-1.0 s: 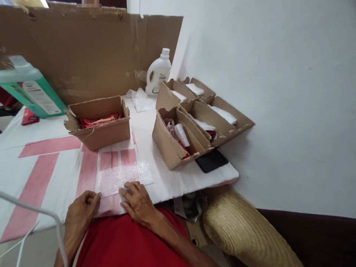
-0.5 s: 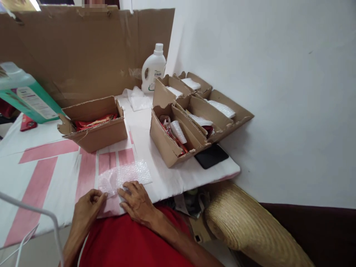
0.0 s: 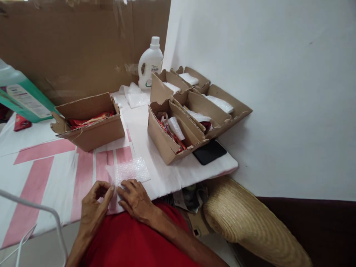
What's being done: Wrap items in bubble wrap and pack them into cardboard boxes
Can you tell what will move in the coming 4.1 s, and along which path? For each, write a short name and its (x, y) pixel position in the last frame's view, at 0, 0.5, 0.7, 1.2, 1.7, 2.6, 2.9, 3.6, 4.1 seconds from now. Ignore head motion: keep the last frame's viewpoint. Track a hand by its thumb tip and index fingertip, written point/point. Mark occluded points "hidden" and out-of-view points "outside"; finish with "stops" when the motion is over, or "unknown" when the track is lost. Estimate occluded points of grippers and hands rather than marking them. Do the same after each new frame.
small bubble wrap sheet: (128, 174) (131, 172) (129, 170) (128, 171) (128, 172) (128, 172) (132, 169) (119, 164) (86, 120)
left hand: (113, 188)/(109, 190) (126, 182)/(124, 181) (124, 185)/(124, 181) (117, 169)/(115, 164) (115, 170)/(113, 171) (120, 182)/(119, 173) (134, 187)/(134, 171) (111, 167)/(115, 156) (87, 150)/(84, 139)
right hand: (119, 204)/(116, 190) (125, 201)/(119, 195) (131, 196)/(124, 189) (130, 188)/(127, 178) (130, 182)/(128, 174) (137, 175)/(138, 181) (139, 173)/(138, 166) (128, 163)/(124, 163) (95, 116)/(97, 119)

